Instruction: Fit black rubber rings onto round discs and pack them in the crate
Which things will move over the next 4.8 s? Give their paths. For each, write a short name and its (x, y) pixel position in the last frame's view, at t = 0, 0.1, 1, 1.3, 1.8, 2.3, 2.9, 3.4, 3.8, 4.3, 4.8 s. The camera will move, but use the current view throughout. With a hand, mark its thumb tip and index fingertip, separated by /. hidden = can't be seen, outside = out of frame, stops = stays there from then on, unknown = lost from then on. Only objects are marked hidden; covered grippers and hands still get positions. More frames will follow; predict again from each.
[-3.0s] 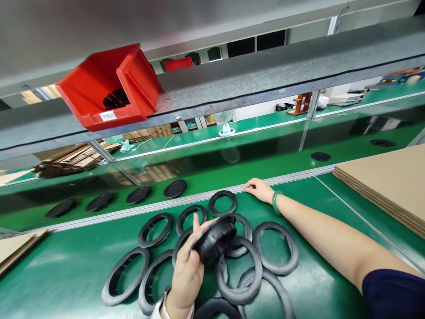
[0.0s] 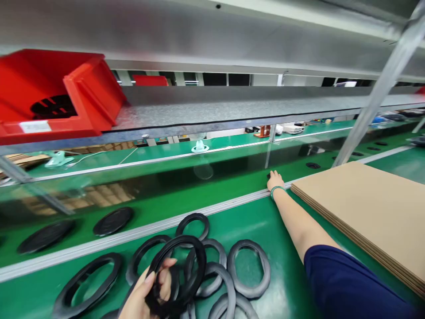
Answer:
black rubber ring: hidden (177, 263) (154, 270) (148, 291) (190, 258) (203, 249) (203, 251) (203, 250) (203, 261) (201, 263) (200, 234)
round black disc: (272, 175) (269, 177) (258, 183) (246, 191) (192, 255) (203, 250) (204, 250) (206, 248) (202, 262) (200, 264) (200, 234)
right hand: (272, 179)/(269, 173) (272, 179)/(268, 175) (260, 181)/(261, 181) (249, 182)/(249, 182) (197, 260)/(194, 254) (200, 264)/(196, 259) (196, 263)/(197, 260) (199, 260)/(190, 251) (199, 242)/(198, 240) (194, 279)/(191, 250) (201, 239)/(203, 224)

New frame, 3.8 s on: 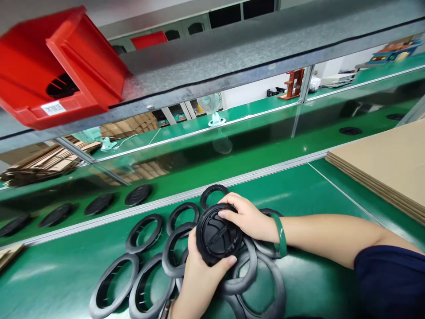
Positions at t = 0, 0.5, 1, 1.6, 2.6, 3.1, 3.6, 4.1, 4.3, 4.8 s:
black rubber ring: (219, 235) (217, 237) (208, 212) (238, 162) (244, 159) (244, 155) stops
round black disc: (219, 234) (217, 236) (208, 212) (238, 162) (244, 159) (244, 155) stops
black rubber ring: hidden hidden hidden (182, 236) (216, 223) (210, 226) (220, 241) (209, 220) (214, 219) (218, 227)
gray plastic ring: (234, 264) (234, 264) (234, 264) (234, 264) (234, 264) (234, 264) (234, 264) (234, 264) (236, 240) (236, 230)
left hand: (231, 252)/(200, 225) (216, 241)/(205, 228) (207, 236)/(195, 220) (197, 237)/(189, 229) (206, 236)/(204, 222) (197, 231)/(202, 225) (208, 238)/(217, 238) (208, 240)/(202, 233) (218, 238)/(210, 232) (219, 235)/(217, 234)
right hand: (220, 211)/(219, 209) (217, 241)/(213, 217) (221, 208)/(223, 195) (244, 171)/(243, 161) (245, 175)/(242, 163) (247, 170)/(245, 163) (245, 174)/(242, 173) (244, 175)/(241, 175) stops

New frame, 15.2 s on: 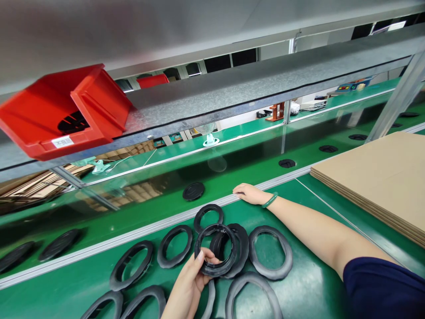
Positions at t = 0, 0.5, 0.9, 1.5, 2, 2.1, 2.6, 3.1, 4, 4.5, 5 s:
black rubber ring: (216, 250) (216, 250) (216, 250) (214, 253) (213, 254) (214, 253) (211, 244) (204, 239) (205, 239) (206, 240) (207, 243)
round black disc: (287, 163) (287, 163) (287, 163) (280, 165) (275, 166) (274, 168) (270, 172) (226, 180) (192, 233) (197, 235) (198, 238)
left hand: (204, 249)/(212, 255) (204, 249)/(212, 255) (204, 249)/(211, 255) (206, 250)/(212, 255) (206, 251)/(212, 254) (206, 250)/(211, 248) (217, 265)/(210, 258) (211, 256)/(199, 249) (215, 260)/(202, 245) (215, 261)/(202, 250) (216, 262)/(202, 251)
right hand: (237, 195)/(232, 194) (237, 195)/(232, 194) (237, 195)/(232, 195) (277, 171)/(278, 165) (280, 168)/(278, 161) (277, 167)/(276, 165) (270, 170)/(272, 170) (235, 174)/(236, 177) (209, 244)/(210, 242) stops

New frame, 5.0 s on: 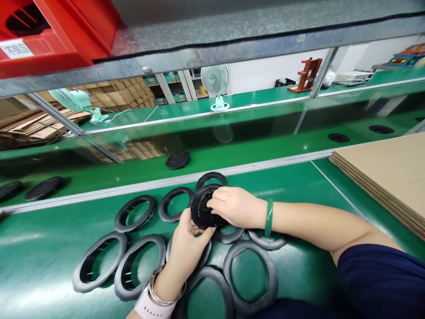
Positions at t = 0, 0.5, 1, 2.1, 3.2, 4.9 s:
black rubber ring: (209, 208) (202, 206) (209, 213) (249, 147) (246, 146) hidden
round black disc: (210, 208) (203, 206) (209, 213) (249, 147) (246, 146) hidden
black rubber ring: (227, 223) (227, 223) (227, 223) (227, 223) (227, 214) hidden
left hand: (216, 225)/(203, 214) (211, 223)/(195, 210) (214, 229)/(196, 207) (218, 233)/(218, 220) (220, 228)/(223, 222) unknown
right hand: (211, 212)/(212, 208) (209, 204)/(200, 189) (211, 198)/(217, 195) (242, 159)/(242, 148) (235, 171)/(230, 169) unknown

